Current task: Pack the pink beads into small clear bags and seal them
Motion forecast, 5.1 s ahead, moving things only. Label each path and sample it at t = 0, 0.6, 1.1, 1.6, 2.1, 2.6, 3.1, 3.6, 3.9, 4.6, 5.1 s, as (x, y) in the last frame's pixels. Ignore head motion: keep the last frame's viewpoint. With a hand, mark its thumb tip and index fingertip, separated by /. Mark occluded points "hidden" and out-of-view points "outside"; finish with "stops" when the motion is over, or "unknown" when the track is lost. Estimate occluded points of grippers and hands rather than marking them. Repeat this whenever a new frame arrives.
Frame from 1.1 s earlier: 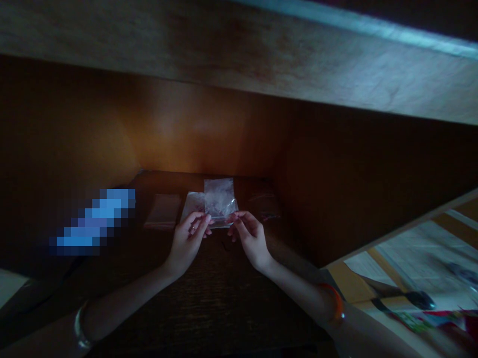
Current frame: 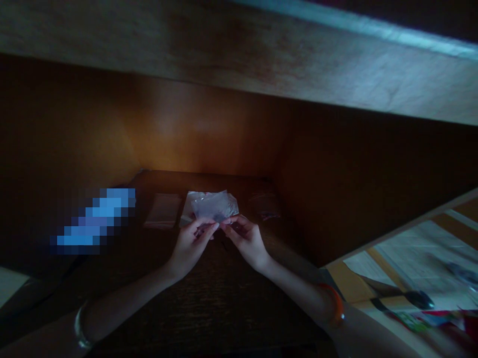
small clear zip bag: (214, 208) (221, 200) (197, 192) (158, 211) (163, 210) stops
small clear zip bag: (265, 204) (265, 204) (265, 204) (265, 204) (265, 204) (262, 199) (225, 230) (220, 246) (220, 249) (223, 249) (222, 242)
left hand: (218, 225)/(218, 226) (216, 223)/(214, 223) (185, 206)/(185, 214) (146, 217)/(145, 222) (174, 217)/(171, 215) (222, 227)/(221, 219) (216, 224)/(217, 234) (222, 242)/(222, 248) (227, 245)/(224, 255) (219, 243)/(218, 250) (217, 246)/(215, 251)
right hand: (223, 226)/(222, 226) (230, 218)/(229, 219) (204, 211)/(203, 215) (176, 224)/(172, 203) (243, 207)/(240, 201) (259, 201)/(254, 204) (227, 225)/(224, 228) (221, 234)/(226, 248) (222, 232)/(222, 246) (221, 236)/(225, 246) (221, 243)/(225, 251)

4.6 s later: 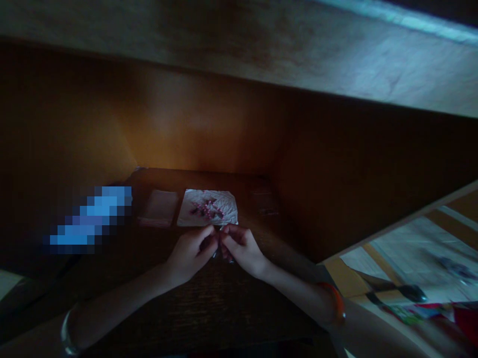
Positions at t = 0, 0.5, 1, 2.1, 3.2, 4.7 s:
small clear zip bag: (220, 246) (220, 239) (220, 239) (214, 229) (223, 230) (236, 207)
left hand: (217, 240)/(216, 247) (215, 243)/(213, 249) (211, 239)/(209, 247) (206, 229)/(218, 220) (219, 236)/(227, 225) (212, 200)/(214, 196)
right hand: (219, 234)/(223, 244) (219, 240)/(223, 249) (221, 243)/(225, 249) (216, 235)/(207, 240) (226, 219)/(222, 217) (219, 215)/(234, 187)

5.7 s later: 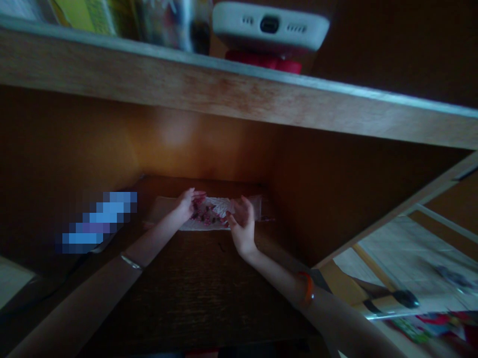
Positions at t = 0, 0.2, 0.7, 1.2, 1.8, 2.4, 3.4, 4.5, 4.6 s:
small clear zip bag: (242, 205) (244, 204) (230, 197) (230, 197) (233, 198) (214, 208) (209, 209) (209, 213) (209, 213)
left hand: (195, 190)/(203, 189) (195, 189)/(203, 189) (211, 193)/(212, 195) (204, 205)/(206, 205) (214, 237)/(213, 241) (203, 216)/(206, 216) (199, 216)/(200, 215) (201, 219)/(203, 220) (202, 220)/(203, 221)

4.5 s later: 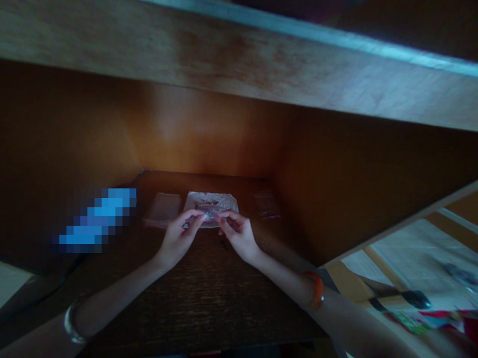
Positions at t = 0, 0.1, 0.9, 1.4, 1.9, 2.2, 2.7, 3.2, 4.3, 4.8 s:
small clear zip bag: (212, 211) (212, 211) (210, 212) (212, 211) (207, 213) (200, 197) (162, 208) stops
small clear zip bag: (267, 205) (267, 205) (267, 205) (267, 205) (267, 205) (267, 205) (267, 205) (267, 205) (256, 193) (221, 238)
left hand: (204, 217)/(206, 218) (204, 218)/(206, 219) (207, 221)/(210, 221) (203, 217)/(209, 212) (206, 219)/(210, 213) (197, 207)/(199, 195) (154, 209)/(156, 199) (155, 208)/(150, 193) (219, 225)/(223, 213) (214, 223)/(213, 235)
right hand: (218, 218)/(215, 220) (218, 218)/(215, 221) (216, 222)/(213, 222) (219, 217)/(215, 218) (213, 222)/(211, 223) (210, 216)/(207, 220) (176, 222)/(174, 210) (168, 220)/(167, 202) (260, 198)/(254, 200) (232, 219)/(229, 223)

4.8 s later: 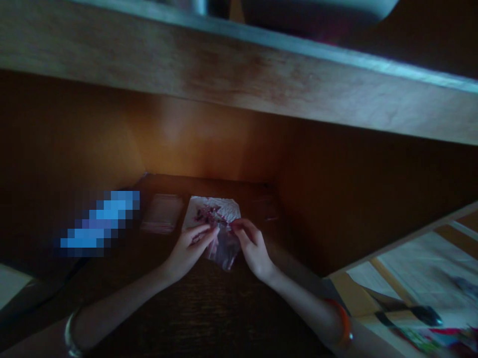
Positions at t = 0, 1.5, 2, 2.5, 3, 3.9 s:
left hand: (218, 230)/(216, 242) (220, 248)/(217, 258) (215, 241)/(215, 245) (215, 243)/(226, 228) (214, 240)/(230, 232) (209, 239)/(229, 239)
right hand: (235, 226)/(232, 229) (223, 249)/(224, 258) (227, 247)/(228, 254) (225, 250)/(223, 255) (224, 236)/(215, 239) (227, 240)/(219, 245)

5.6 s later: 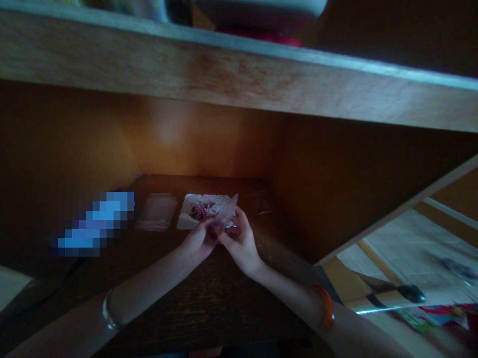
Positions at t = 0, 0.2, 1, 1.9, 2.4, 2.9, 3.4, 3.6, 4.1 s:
small clear zip bag: (226, 214) (235, 209) (235, 209) (211, 219) (214, 206) (216, 209) stops
left hand: (218, 219)/(220, 216) (213, 213)/(214, 212) (222, 209)/(225, 209) (204, 213)/(207, 211) (210, 223)/(209, 224) (209, 222)/(208, 223) (207, 221)/(206, 223) (208, 222)/(207, 224) (210, 226)/(211, 227)
right hand: (217, 230)/(230, 207) (227, 221)/(242, 203) (229, 220)/(241, 208) (215, 228)/(217, 236) (221, 221)/(221, 226) (229, 215)/(229, 221) (228, 217)/(228, 222) (226, 218)/(227, 222) (223, 222)/(223, 225)

